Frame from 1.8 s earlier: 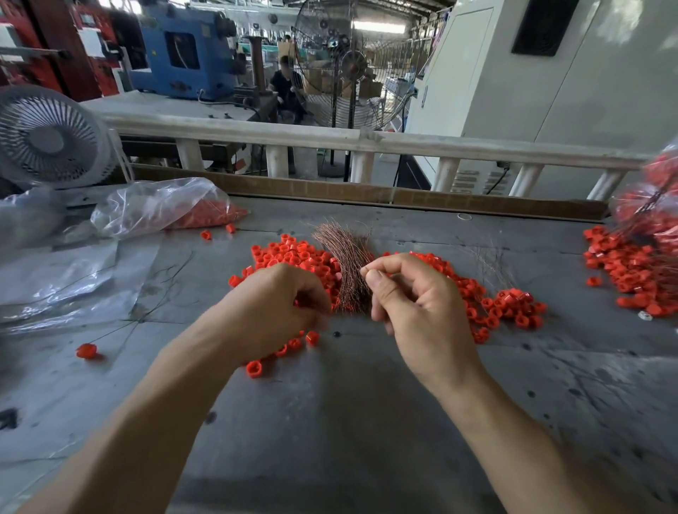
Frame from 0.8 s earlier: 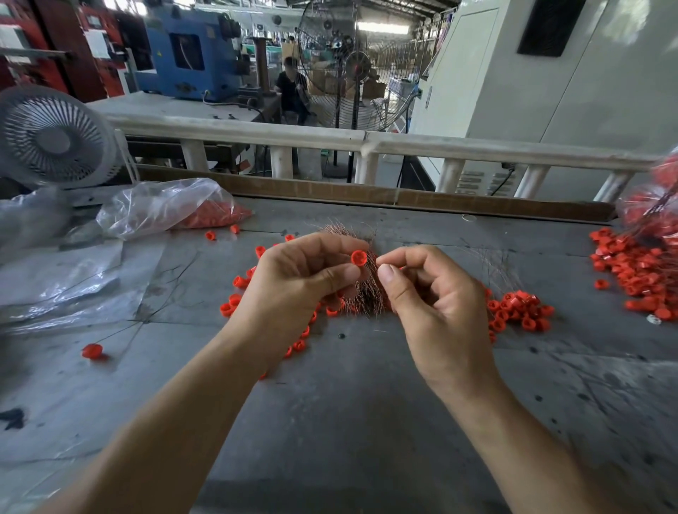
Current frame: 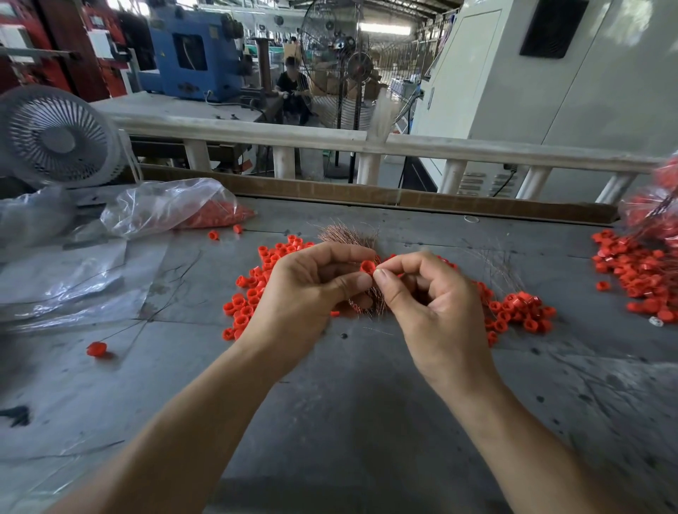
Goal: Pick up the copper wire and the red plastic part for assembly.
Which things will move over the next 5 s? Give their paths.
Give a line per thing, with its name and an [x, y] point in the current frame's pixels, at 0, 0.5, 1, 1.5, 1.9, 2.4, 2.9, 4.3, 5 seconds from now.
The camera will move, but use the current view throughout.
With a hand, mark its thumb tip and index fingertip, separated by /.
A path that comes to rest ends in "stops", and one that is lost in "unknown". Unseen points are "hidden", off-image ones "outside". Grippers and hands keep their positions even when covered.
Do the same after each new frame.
thin copper wire: [374, 271] hidden hidden hidden [378, 272] [376, 273] [378, 284] [381, 289] [381, 291]
left hand: [369, 279]/[373, 258] [365, 280]/[372, 261] [365, 277]/[367, 261] [363, 272]/[372, 258] [362, 275]/[370, 258] [359, 263]/[372, 254] [357, 262]/[371, 253] [362, 267]/[370, 260] [361, 267]/[369, 260]
right hand: [377, 271]/[378, 276] [378, 273]/[380, 281] [377, 276]/[378, 284] [382, 274]/[381, 282] [379, 275]/[380, 280] [392, 277]/[376, 264] [408, 272]/[397, 265] [421, 278]/[426, 282] [399, 274]/[393, 253]

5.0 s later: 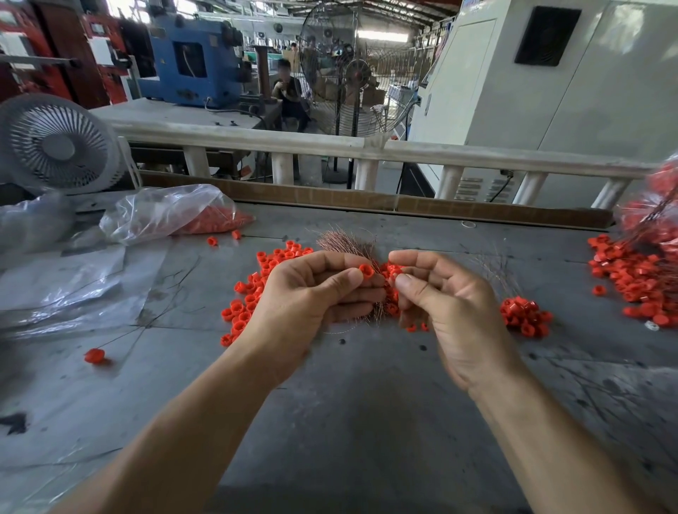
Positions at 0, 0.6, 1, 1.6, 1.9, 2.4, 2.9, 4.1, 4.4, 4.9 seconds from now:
red plastic cap: [366, 271] [370, 278] [373, 280] [371, 282] [370, 281] [368, 282] [374, 280] [375, 281] [373, 288] hidden
thin copper wire: [378, 297] [380, 301] hidden hidden hidden hidden hidden hidden [363, 273] hidden
small red plastic insert: [394, 270] [384, 275] [376, 279] [372, 280] [371, 280] [369, 281] [374, 279] [375, 281] [373, 288] hidden
left hand: [358, 273]/[366, 266] [363, 281]/[369, 275] [364, 287]/[371, 279] [364, 290]/[370, 281] [364, 288]/[370, 279] [365, 287]/[370, 284] [359, 282]/[370, 287] [356, 271]/[371, 276] [355, 264]/[359, 272] [331, 265]/[336, 267]
right hand: [396, 280]/[390, 260] [386, 273]/[389, 275] [380, 288]/[374, 274] [377, 289]/[378, 286] [377, 288]/[376, 281] [371, 287]/[374, 280] [379, 283]/[381, 281] [369, 282]/[364, 268] [367, 291]/[366, 273] [362, 303]/[356, 293]

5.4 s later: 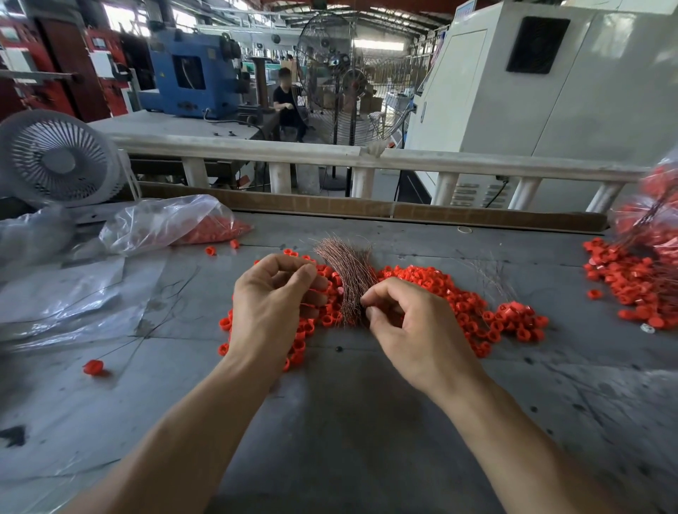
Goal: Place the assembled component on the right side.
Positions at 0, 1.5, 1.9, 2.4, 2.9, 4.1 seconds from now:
left hand: [312, 267]/[317, 274] [312, 281]/[322, 279] [328, 304]/[330, 302] [352, 310]/[342, 304] [348, 305]/[341, 305] [359, 286]/[355, 291]
right hand: [371, 309]/[363, 304] [462, 286]/[459, 291] [375, 318]/[391, 313] [375, 312]/[388, 314] [376, 306]/[386, 313] [360, 307]/[354, 291]

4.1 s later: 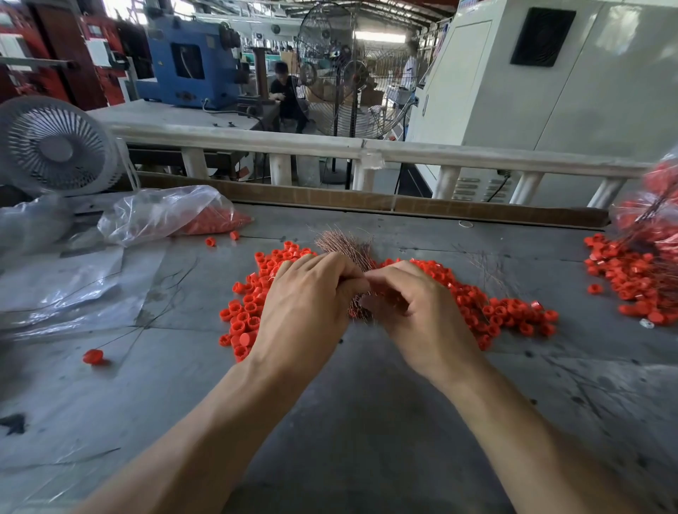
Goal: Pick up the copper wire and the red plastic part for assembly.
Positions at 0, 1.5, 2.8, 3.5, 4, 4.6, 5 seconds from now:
red plastic cap: hidden hidden [355, 273] [365, 277] stops
thin copper wire: [364, 277] [426, 262] [373, 278] stops
left hand: [361, 277]/[357, 283] [334, 309]/[332, 301] [358, 286]/[367, 261] [359, 282]/[376, 266] [363, 288]/[379, 265] [361, 286]/[371, 270] [357, 276]/[372, 266]
right hand: [362, 299]/[356, 283] [434, 260]/[422, 258] [384, 279]/[375, 279] [378, 282]/[373, 284] [374, 285]/[371, 288] stops

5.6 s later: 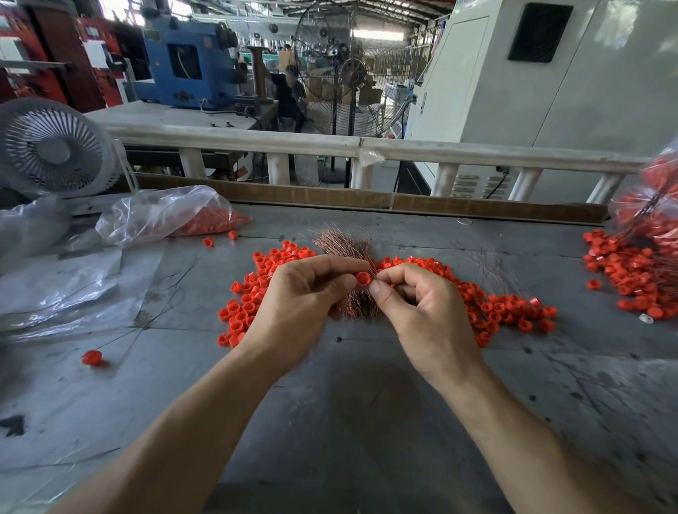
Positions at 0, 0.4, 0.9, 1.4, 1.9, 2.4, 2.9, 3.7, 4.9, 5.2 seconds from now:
thin copper wire: [372, 280] [372, 279] [372, 281] [373, 286] [374, 293] [376, 295] [375, 297] [374, 297] hidden hidden
small red plastic insert: hidden hidden hidden hidden hidden hidden [399, 284] [377, 272] [366, 276] [369, 276]
right hand: [372, 283]/[371, 289] [376, 280]/[369, 284] [384, 282]/[369, 269] [389, 299]/[365, 273] [421, 293]/[418, 298] [390, 309]/[397, 312] [403, 281]/[404, 291] [377, 276]/[375, 265] [371, 283]/[370, 279] [364, 287]/[370, 276]

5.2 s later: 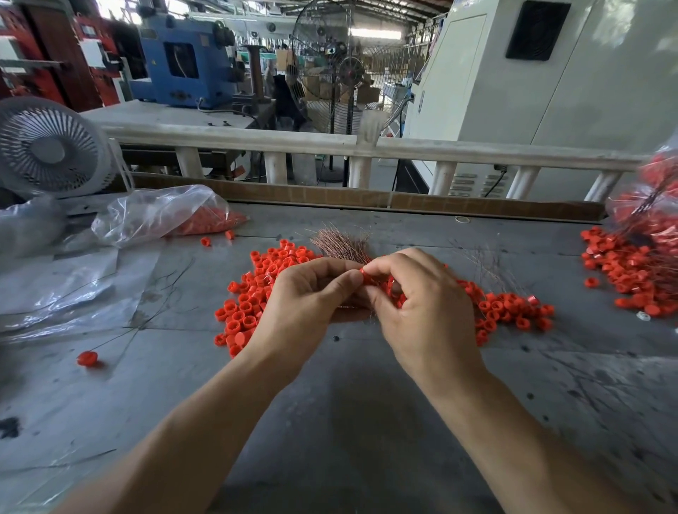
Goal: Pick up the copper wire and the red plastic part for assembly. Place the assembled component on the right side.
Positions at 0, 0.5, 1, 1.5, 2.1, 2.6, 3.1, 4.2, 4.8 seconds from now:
red plastic cap: [366, 276] [366, 275] [365, 277] [360, 276] [363, 279] [357, 289] hidden hidden hidden
small red plastic insert: [367, 274] [367, 275] [365, 277] [360, 276] [363, 279] [357, 289] hidden hidden hidden
left hand: [355, 277]/[366, 278] [355, 275]/[367, 282] [352, 278]/[364, 285] [349, 274]/[363, 286] [346, 274]/[358, 281] [336, 276]/[335, 265] [324, 262]/[329, 249] [308, 270]/[318, 271] [307, 284]/[307, 277]
right hand: [362, 286]/[368, 274] [369, 282]/[374, 279] [368, 279]/[376, 282] [362, 280]/[367, 278] [356, 284]/[358, 271] [353, 292]/[348, 278] [386, 280]/[387, 277] [457, 276]/[458, 283] [381, 300]/[395, 304]

